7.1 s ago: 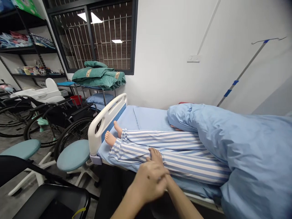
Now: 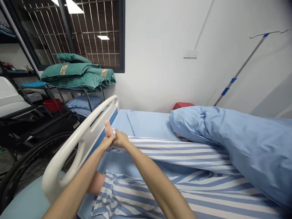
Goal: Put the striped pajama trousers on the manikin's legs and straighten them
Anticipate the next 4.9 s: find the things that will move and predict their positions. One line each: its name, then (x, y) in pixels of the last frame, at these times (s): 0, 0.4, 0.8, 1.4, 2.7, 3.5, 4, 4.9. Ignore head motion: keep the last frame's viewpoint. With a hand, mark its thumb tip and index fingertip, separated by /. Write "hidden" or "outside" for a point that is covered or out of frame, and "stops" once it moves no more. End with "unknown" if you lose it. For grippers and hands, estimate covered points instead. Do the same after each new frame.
manikin's right leg in striped pajamas: (167, 151) (168, 157) (163, 158) stops
manikin's left leg in striped pajamas: (182, 200) (182, 200) (182, 200) outside (179, 213) (177, 213) outside outside
right hand: (110, 145)/(114, 134) (113, 152)/(115, 145) (116, 161)/(118, 149) (113, 205)/(114, 184) (113, 200)/(116, 184) (112, 199)/(115, 183) (136, 188)/(141, 158) outside/(111, 192)

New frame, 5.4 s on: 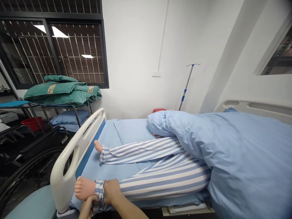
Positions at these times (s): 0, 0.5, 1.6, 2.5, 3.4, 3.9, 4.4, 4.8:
manikin's left leg in striped pajamas: (146, 185) (167, 163) (152, 178) (167, 164) (156, 163) (150, 179) (151, 178) (157, 179)
left hand: (83, 181)/(85, 179) (108, 141)/(103, 136) unknown
right hand: (105, 202)/(105, 186) (113, 153)/(116, 143) (106, 187)/(107, 174) (112, 153)/(115, 143) (107, 157)/(110, 147) (104, 186)/(105, 174) (101, 186)/(103, 172) (124, 169)/(124, 163)

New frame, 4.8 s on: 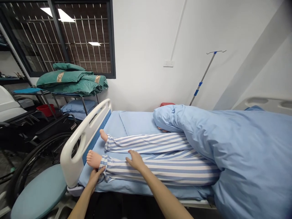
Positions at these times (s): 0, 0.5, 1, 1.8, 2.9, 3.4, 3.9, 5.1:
left hand: (103, 167)/(102, 165) (103, 176)/(98, 171) outside/(114, 205) (109, 180)/(109, 169) (104, 174)/(104, 162) (104, 168)/(95, 166) (100, 171)/(97, 169) (119, 144)/(119, 138)
right hand: (127, 159)/(128, 154) (137, 160)/(139, 161) (137, 162)/(139, 163) (137, 162)/(139, 163) (138, 161)/(139, 163) (138, 161)/(139, 163) (138, 160)/(139, 161) (146, 155)/(148, 156)

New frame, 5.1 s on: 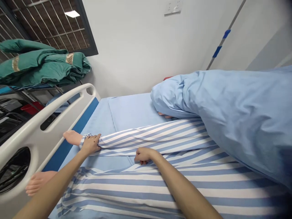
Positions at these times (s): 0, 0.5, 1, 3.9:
manikin's right leg in striped pajamas: (144, 139) (141, 133) (145, 115) (155, 108)
left hand: (100, 145)/(102, 136) (92, 134)/(92, 128) (110, 138)/(105, 133) (133, 141)/(127, 136)
right hand: (137, 161)/(141, 162) (134, 159)/(134, 155) (142, 129)/(141, 125) (156, 127)/(155, 124)

